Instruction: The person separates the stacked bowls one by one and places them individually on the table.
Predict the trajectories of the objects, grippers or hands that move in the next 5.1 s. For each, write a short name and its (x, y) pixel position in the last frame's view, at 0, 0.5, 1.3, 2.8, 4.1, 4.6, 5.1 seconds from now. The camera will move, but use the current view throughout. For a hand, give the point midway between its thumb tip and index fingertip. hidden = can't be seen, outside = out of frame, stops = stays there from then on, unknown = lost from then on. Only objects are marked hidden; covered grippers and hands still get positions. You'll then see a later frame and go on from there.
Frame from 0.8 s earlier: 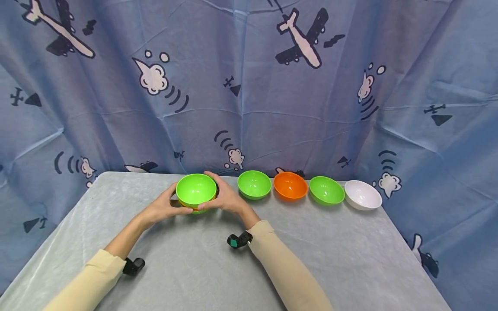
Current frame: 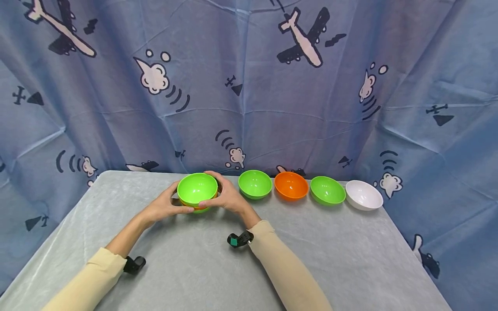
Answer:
green bowl: (198, 189) (200, 183) (223, 182) (260, 213) (258, 221) stops
right hand: (211, 187) (216, 181) (238, 180) (274, 211) (279, 207) (269, 184) (233, 177)

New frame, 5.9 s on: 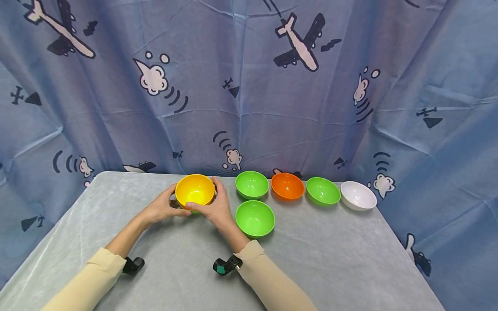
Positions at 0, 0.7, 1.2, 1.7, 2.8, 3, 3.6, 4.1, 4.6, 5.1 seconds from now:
yellow bowl: (195, 191) (195, 191) (196, 191) (194, 184) (204, 184) (217, 186) (274, 192) (297, 200) (300, 212) (297, 220)
right hand: (209, 189) (209, 191) (207, 191) (207, 184) (221, 183) (231, 185) (288, 191) (310, 199) (314, 211) (310, 218)

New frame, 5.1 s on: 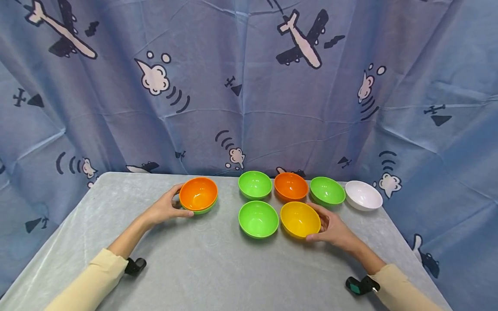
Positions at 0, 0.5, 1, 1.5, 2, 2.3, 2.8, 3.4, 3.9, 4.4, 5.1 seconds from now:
orange bowl: (198, 194) (198, 194) (198, 194) (198, 194) (198, 194) (198, 194) (197, 195) (197, 195) (198, 195) (199, 189) (199, 181)
right hand: (314, 218) (323, 202) (302, 187) (260, 182) (226, 190) (218, 194) (215, 193) (213, 193) (211, 193) (213, 187) (215, 180)

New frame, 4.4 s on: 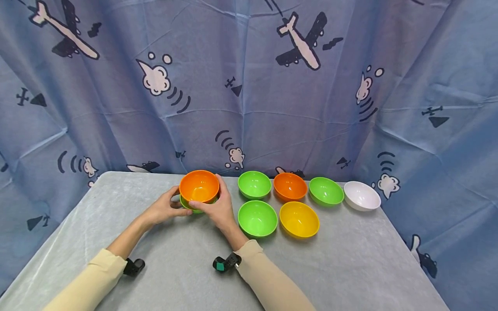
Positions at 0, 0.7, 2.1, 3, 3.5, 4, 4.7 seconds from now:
orange bowl: (199, 187) (200, 179) (282, 188) (343, 211) (345, 222) (342, 226) (342, 227)
green bowl: (193, 206) (193, 206) (193, 206) (193, 206) (193, 206) (193, 206) (197, 197)
right hand: (213, 186) (214, 179) (295, 188) (355, 211) (356, 222) (353, 225) (353, 224)

